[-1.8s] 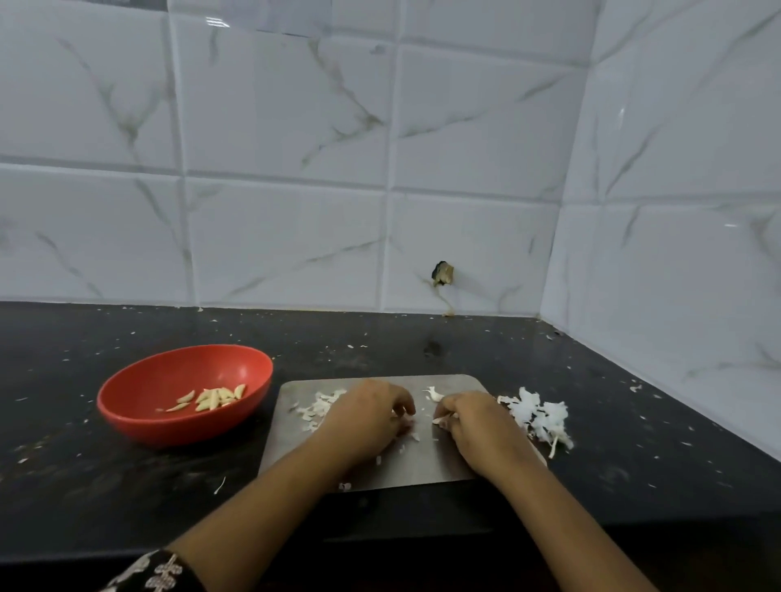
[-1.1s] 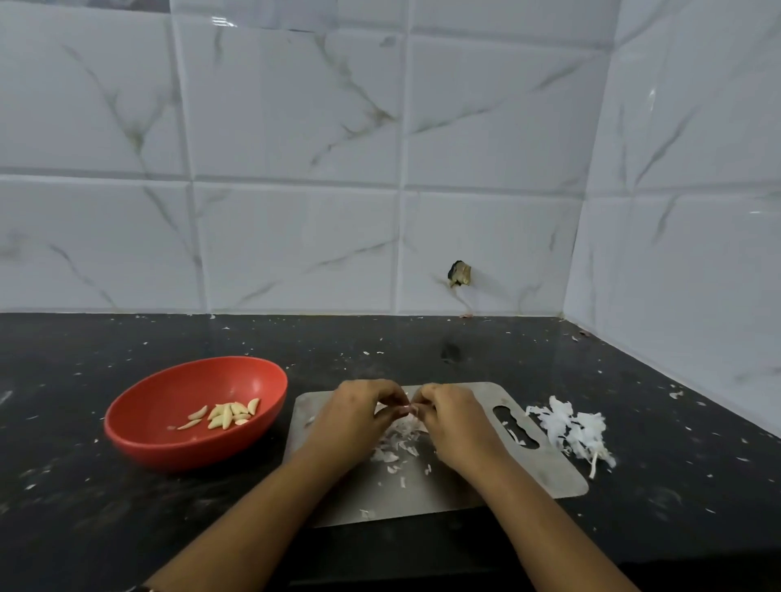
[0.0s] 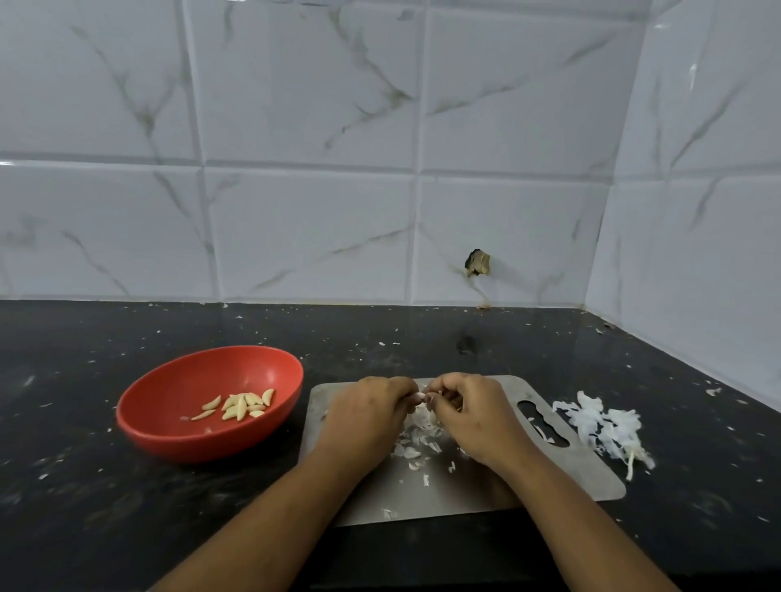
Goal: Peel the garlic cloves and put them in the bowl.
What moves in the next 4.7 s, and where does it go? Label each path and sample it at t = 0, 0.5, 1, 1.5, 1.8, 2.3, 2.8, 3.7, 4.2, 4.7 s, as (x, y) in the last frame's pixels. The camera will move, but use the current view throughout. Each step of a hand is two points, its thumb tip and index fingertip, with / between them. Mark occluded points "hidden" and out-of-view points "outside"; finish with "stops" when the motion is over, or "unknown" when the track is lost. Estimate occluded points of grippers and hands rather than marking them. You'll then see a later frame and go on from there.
left hand: (422, 381)/(420, 386) (413, 388)/(425, 403) (408, 391)/(424, 390) (421, 386)/(416, 383) (415, 384)/(416, 381) (417, 383)/(417, 379) (415, 379)/(418, 377) (417, 388)/(417, 381) (414, 380)/(411, 376) (418, 374)/(408, 372)
right hand: (428, 392)/(417, 397) (430, 393)/(422, 397) (420, 392)/(420, 386) (422, 385)/(422, 377) (420, 386)/(418, 382) (418, 394)/(417, 389) (416, 403)/(416, 399) (430, 384)/(419, 377) (418, 388)/(410, 384) (420, 392)/(413, 385)

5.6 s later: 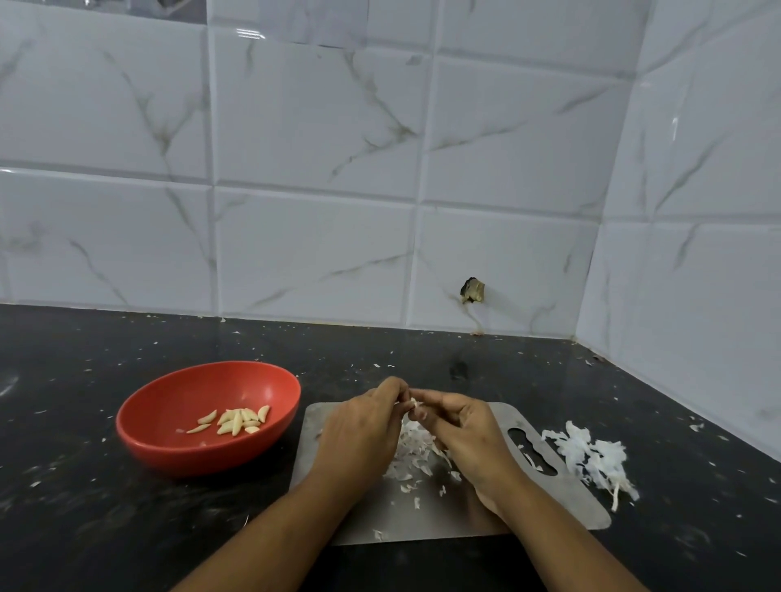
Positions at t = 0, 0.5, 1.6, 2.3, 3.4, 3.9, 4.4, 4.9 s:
left hand: (409, 391)/(407, 388) (410, 411)/(405, 407) (411, 409)/(422, 412) (414, 402)/(420, 406) (409, 397)/(408, 421) (405, 402)/(415, 397) (407, 407)/(411, 414) (405, 406)/(412, 412)
right hand: (413, 410)/(405, 391) (425, 401)/(419, 389) (408, 421)/(418, 411) (414, 408)/(416, 405) (412, 406)/(411, 410) (414, 423)/(412, 413) (415, 418)/(413, 413) (415, 414)/(406, 408)

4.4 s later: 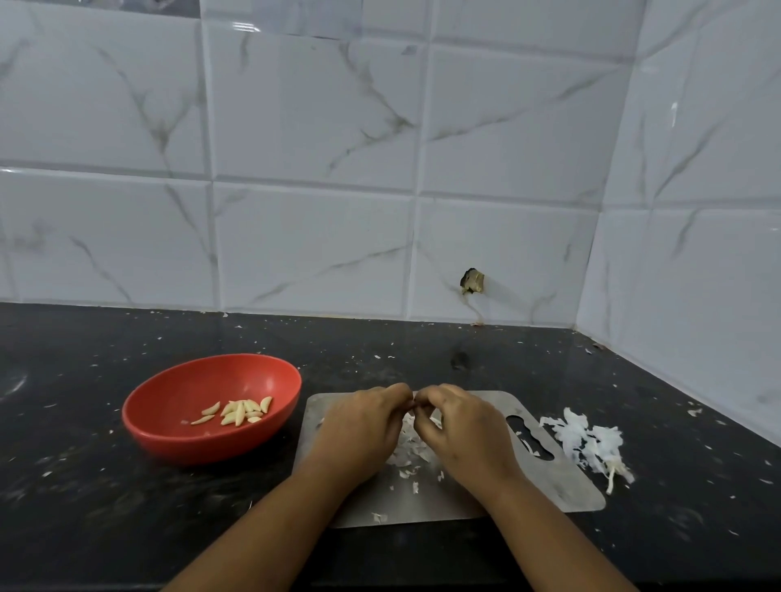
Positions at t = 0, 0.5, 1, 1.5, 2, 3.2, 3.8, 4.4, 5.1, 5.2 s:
left hand: (406, 396)/(410, 403) (404, 394)/(411, 400) (407, 397)/(421, 393) (407, 393)/(417, 389) (403, 398)/(406, 403) (403, 392)/(415, 388) (403, 395)/(413, 394) (408, 404)/(406, 410) (410, 396)/(413, 409) (409, 395)/(413, 411)
right hand: (414, 406)/(412, 402) (414, 402)/(405, 397) (417, 414)/(419, 428) (414, 412)/(406, 409) (412, 411)/(404, 409) (410, 400)/(402, 404) (411, 399)/(414, 401) (410, 408)/(411, 404) stops

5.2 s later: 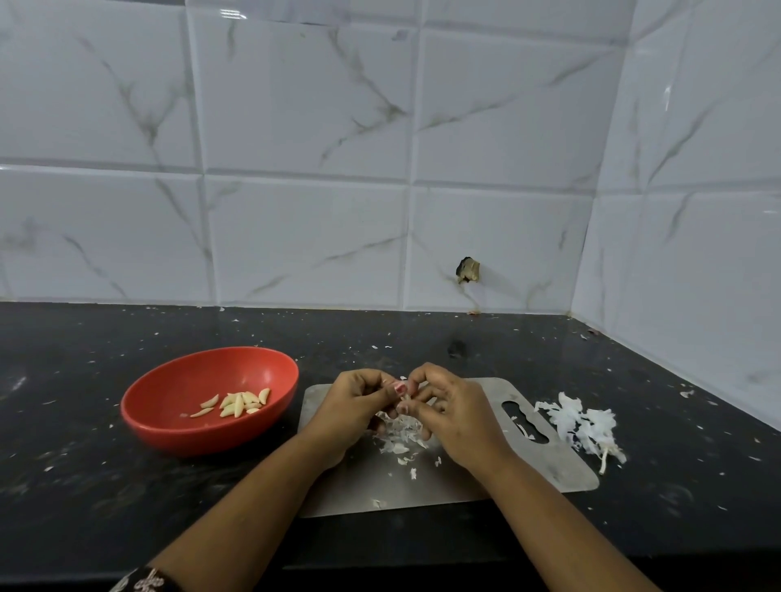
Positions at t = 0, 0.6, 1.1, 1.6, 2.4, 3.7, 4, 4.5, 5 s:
small slender garlic clove: (405, 391) (403, 389) (403, 386) (406, 384) (401, 390) (401, 386) (386, 378) hidden hidden
left hand: (405, 384)/(409, 399) (403, 380)/(406, 395) (399, 378)/(402, 389) (395, 388)/(400, 385) (403, 395)/(406, 383) (397, 385)/(379, 364) (376, 373)/(373, 357) (224, 378)/(235, 376) (310, 352)/(322, 343)
right hand: (400, 401)/(406, 396) (398, 399)/(407, 404) (409, 389)/(404, 388) (419, 389)/(409, 382) (406, 397)/(405, 395) (410, 390)/(402, 389) (426, 385)/(425, 391) (428, 382)/(425, 387) (437, 411)/(425, 403)

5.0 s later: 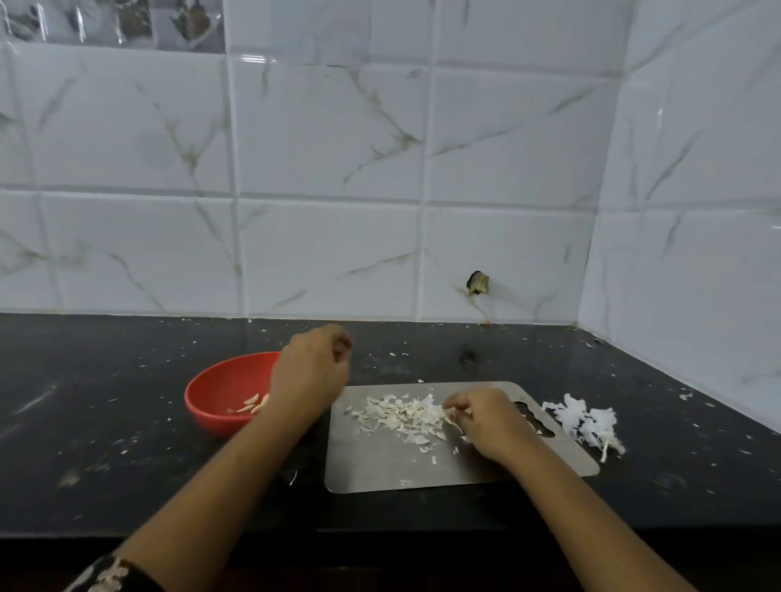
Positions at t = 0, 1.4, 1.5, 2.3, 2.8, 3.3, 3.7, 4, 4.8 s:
plump garlic clove: (449, 416) (416, 369) (416, 369) (418, 382) (416, 386) (417, 378) (418, 372) (428, 362) (416, 377)
left hand: (342, 354)/(352, 346) (413, 370)/(413, 368) (414, 370)/(412, 367) (415, 378)/(410, 379) (413, 382)/(408, 386) (409, 377)/(410, 378) (409, 374)/(411, 379) (407, 373)/(410, 377) (409, 374)/(416, 375)
right hand: (453, 408)/(442, 402) (415, 377)/(412, 372) (415, 377)/(412, 370) (417, 389)/(414, 380) (414, 392)/(415, 387) (415, 384)/(413, 379) (416, 378)/(410, 375) (428, 368)/(424, 362) (416, 380)/(413, 378)

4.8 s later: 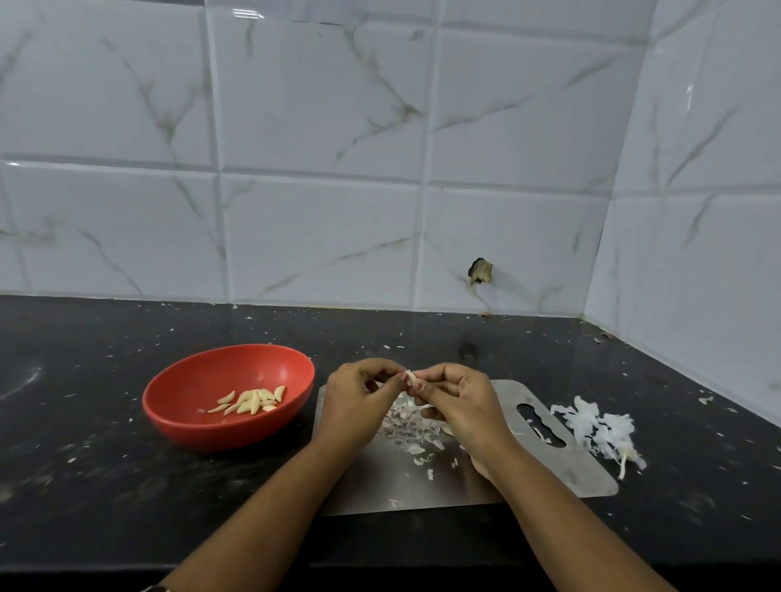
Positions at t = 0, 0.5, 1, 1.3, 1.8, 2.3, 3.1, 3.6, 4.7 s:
left hand: (404, 374)/(411, 375) (402, 380)/(408, 385) (396, 377)/(407, 381) (389, 378)/(397, 382) (400, 380)/(414, 364) (405, 376)/(413, 376) (421, 388)/(424, 393) (407, 379)/(413, 380) (409, 385)/(411, 377)
right hand: (412, 381)/(408, 378) (408, 385)/(402, 387) (407, 379)/(406, 374) (426, 375)/(416, 370) (423, 377)/(416, 383) (421, 372)/(416, 373) (431, 365)/(425, 369) (414, 382)/(412, 370) (414, 385)/(413, 382)

